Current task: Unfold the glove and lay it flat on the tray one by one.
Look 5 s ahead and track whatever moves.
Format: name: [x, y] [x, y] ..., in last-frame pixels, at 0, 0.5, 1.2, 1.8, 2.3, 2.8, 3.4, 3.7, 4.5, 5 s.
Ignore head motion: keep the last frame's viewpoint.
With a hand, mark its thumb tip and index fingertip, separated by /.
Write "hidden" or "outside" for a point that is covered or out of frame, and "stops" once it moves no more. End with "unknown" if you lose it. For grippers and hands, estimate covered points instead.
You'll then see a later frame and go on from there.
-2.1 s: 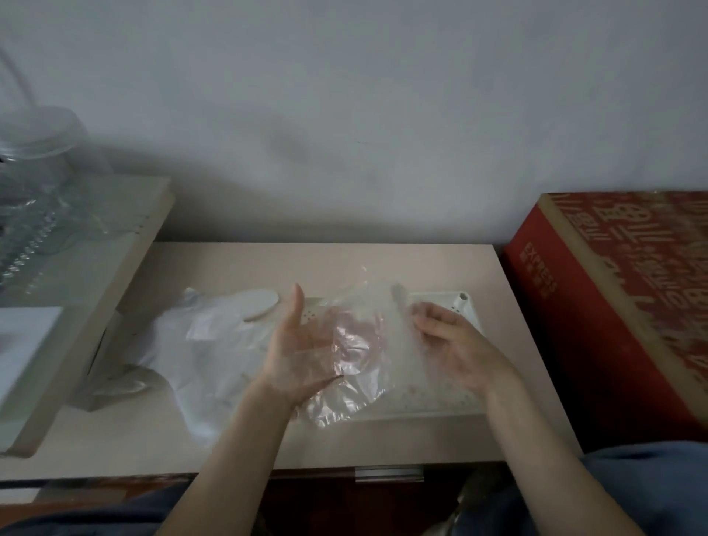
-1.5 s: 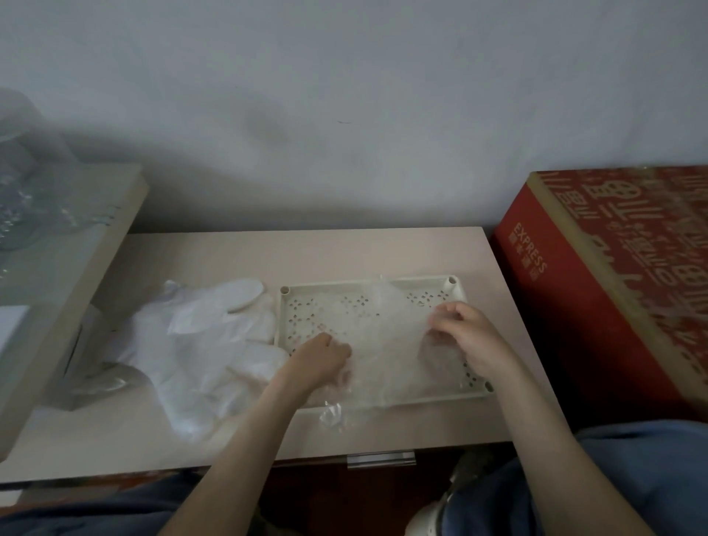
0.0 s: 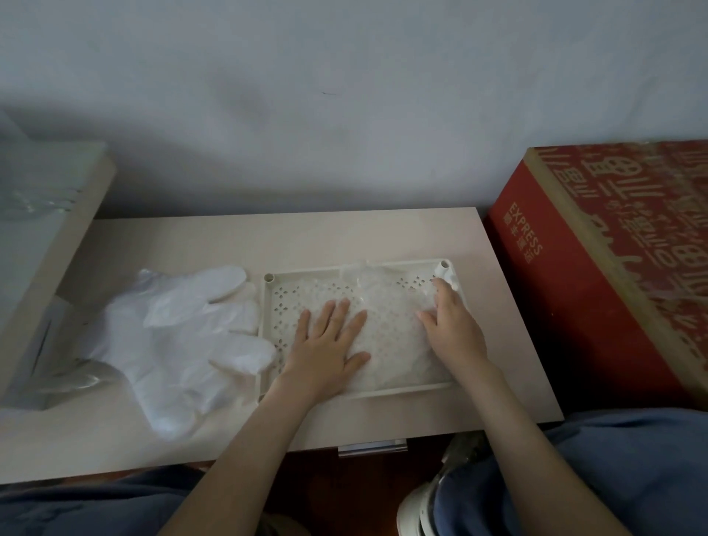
clear plastic glove: [378, 329] [376, 335] [323, 372] [323, 372] [323, 372] hidden hidden hidden hidden hidden
clear plastic glove: [171, 343] [171, 343] [164, 336] [219, 285] [309, 326] [337, 318] [369, 335] [368, 333] [380, 326] [381, 325]
left hand: [369, 351]/[363, 305] [365, 352]/[360, 303] [210, 359]/[215, 338] [178, 247]/[225, 252] unknown
right hand: [423, 311]/[431, 283] [399, 325]/[421, 288] [264, 331]/[263, 296] [267, 280]/[278, 266] [362, 289]/[360, 272] [387, 288]/[383, 301] [414, 299]/[420, 314] [418, 299]/[430, 318] [429, 299]/[428, 316] [426, 301]/[427, 315]

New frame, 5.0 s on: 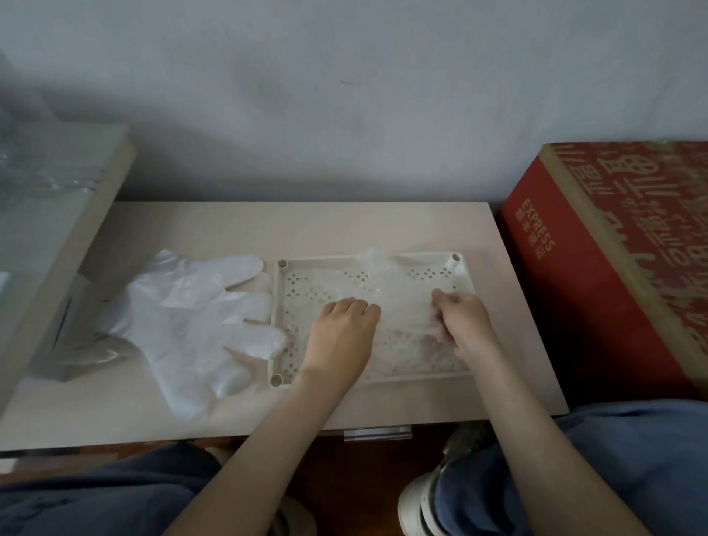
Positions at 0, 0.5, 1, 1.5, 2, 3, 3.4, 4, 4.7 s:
clear plastic glove: [393, 313] [390, 320] [372, 313] [361, 321] [371, 307] [364, 308] stops
left hand: [338, 345]/[360, 335] [363, 292]/[350, 295] [365, 332]/[372, 299] [319, 295]/[336, 273] [372, 361]/[395, 338] [350, 340]/[339, 347] [334, 343]/[328, 353] [338, 284]/[339, 279] [368, 321]/[358, 280]
right hand: [436, 292]/[438, 305] [431, 295]/[437, 310] [387, 302]/[389, 269] [387, 322]/[394, 283] [388, 327]/[394, 286] [388, 322]/[395, 285] [389, 322]/[396, 284] [387, 326]/[390, 284] [364, 287]/[366, 257]

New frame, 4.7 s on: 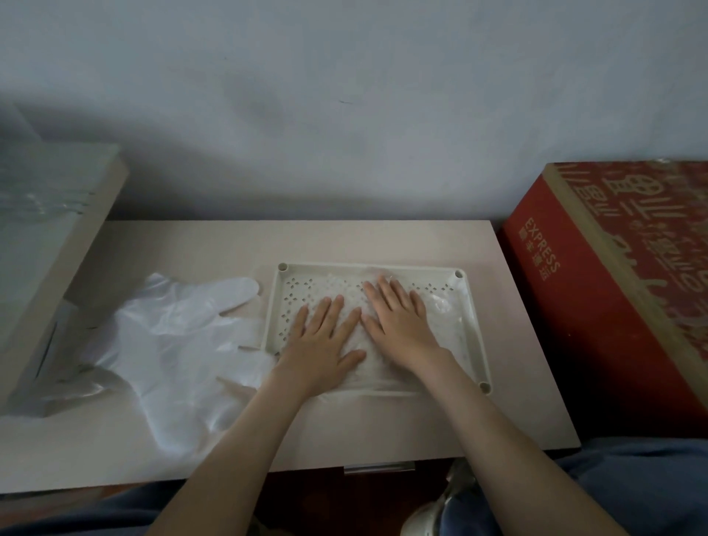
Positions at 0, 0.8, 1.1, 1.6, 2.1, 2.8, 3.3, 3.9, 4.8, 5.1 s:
clear plastic glove: [365, 334] [390, 335] [390, 335] [390, 335] hidden hidden hidden hidden hidden hidden
clear plastic glove: [177, 351] [176, 342] [167, 344] [259, 304] [359, 335] [378, 338] [381, 338] [384, 338] [375, 333] [374, 335]
left hand: [370, 349]/[358, 303] [217, 364]/[208, 350] [193, 356]/[196, 342] [242, 269]/[284, 269] [304, 277]/[340, 296] [325, 335]/[336, 329] [344, 347]/[340, 326] [307, 292]/[331, 307] [324, 300]/[310, 263] [324, 305]/[321, 265]
right hand: [365, 310]/[366, 279] [287, 319]/[276, 293] [285, 320]/[273, 298] [338, 267]/[303, 265] [408, 287]/[402, 301] [422, 307]/[420, 310] [429, 310]/[416, 306] [429, 291]/[420, 290] [430, 313]/[415, 304] [430, 321]/[417, 311]

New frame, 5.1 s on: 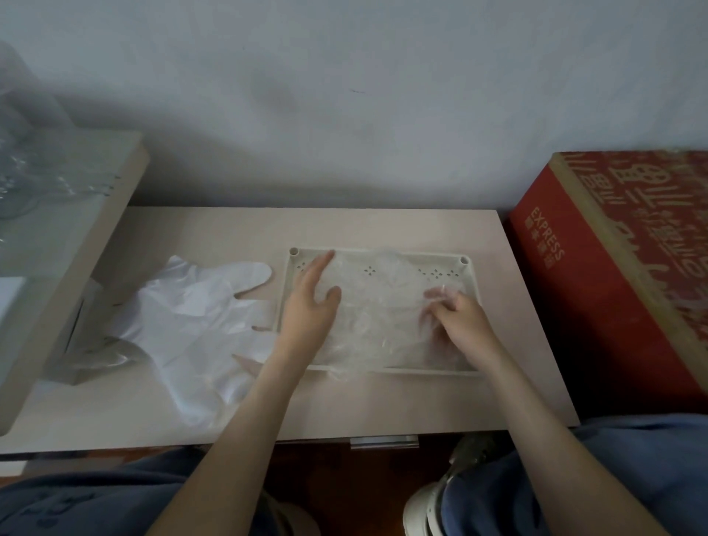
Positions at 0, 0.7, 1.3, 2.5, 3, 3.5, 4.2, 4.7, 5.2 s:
clear plastic glove: [382, 315] [395, 312] [398, 314] [410, 311] [391, 307] [389, 316] [389, 316] [389, 316] hidden
clear plastic glove: [197, 329] [197, 329] [197, 329] [197, 329] [197, 329] [190, 326] [186, 321] [190, 289] [330, 319]
left hand: [334, 286]/[332, 248] [386, 322]/[381, 287] [381, 271]/[387, 270] [397, 339]/[396, 297] [389, 318]/[387, 284] [267, 333]/[238, 325] [213, 320]/[215, 319] [218, 264]/[212, 256] [324, 273]/[341, 245]
right hand: [436, 305]/[423, 295] [436, 299]/[426, 288] [417, 296]/[405, 272] [449, 299]/[466, 269] [391, 307]/[404, 273] [275, 319]/[273, 287] [281, 314]/[277, 287] [281, 300]/[277, 278] [422, 235]/[362, 259]

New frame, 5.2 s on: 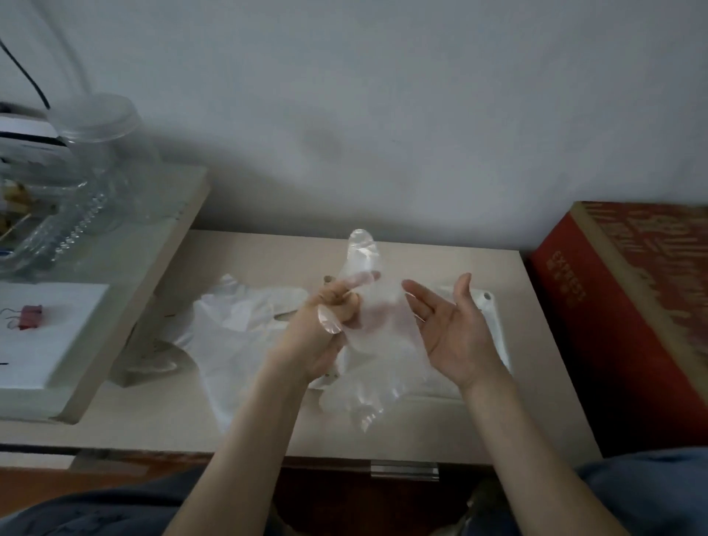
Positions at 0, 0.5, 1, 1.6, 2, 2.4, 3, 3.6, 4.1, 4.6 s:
clear plastic glove: [376, 337] [447, 317] [420, 340] [410, 340] [415, 342] [423, 340] [417, 338] [426, 344] stops
clear plastic glove: [232, 340] [232, 340] [232, 340] [232, 340] [232, 340] [232, 340] [232, 340] [251, 337] [254, 331] [257, 336]
left hand: [366, 297]/[383, 273] [441, 290]/[455, 276] [380, 288]/[390, 320] [356, 323]/[353, 326] [353, 330]/[352, 328] [381, 312]/[363, 283] [412, 352]/[408, 314] [252, 340]/[253, 351] [225, 301]/[238, 322] [310, 381]/[287, 343]
right hand: [455, 269]/[398, 288] [420, 294]/[378, 295] [470, 315]/[462, 319] [468, 333]/[463, 334] [483, 345]/[467, 331] [476, 344]/[481, 313] [433, 338]/[439, 305] [306, 340]/[297, 308] [292, 318]/[295, 295] [311, 326]/[310, 305]

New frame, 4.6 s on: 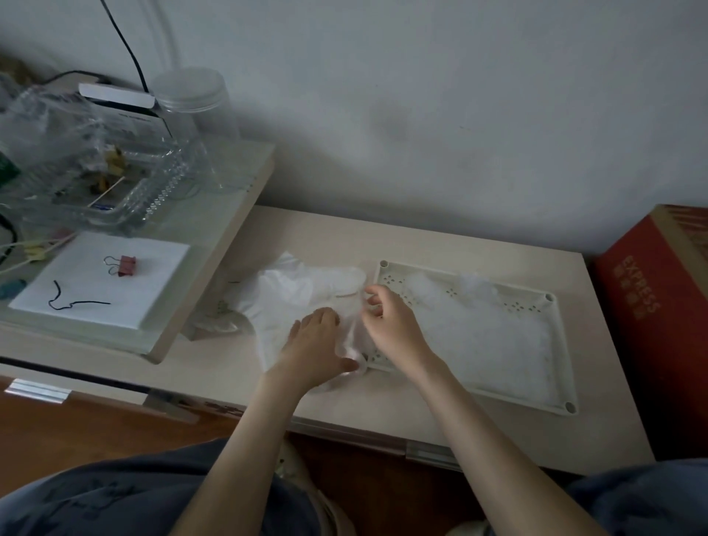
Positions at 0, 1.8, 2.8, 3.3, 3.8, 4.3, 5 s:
clear plastic glove: [310, 309] [467, 308] [470, 333] [480, 333] stops
left hand: [358, 357]/[338, 319] [414, 255]/[449, 291] [447, 303]/[445, 304] [453, 304]/[453, 312] [425, 324]/[444, 306] [431, 327]/[431, 317] [429, 334]/[423, 335]
right hand: [365, 305]/[364, 285] [514, 311]/[516, 319] [513, 330]/[515, 340] [519, 328]/[505, 317] [537, 328]/[523, 320] [539, 333]/[526, 325] [550, 333]/[535, 328]

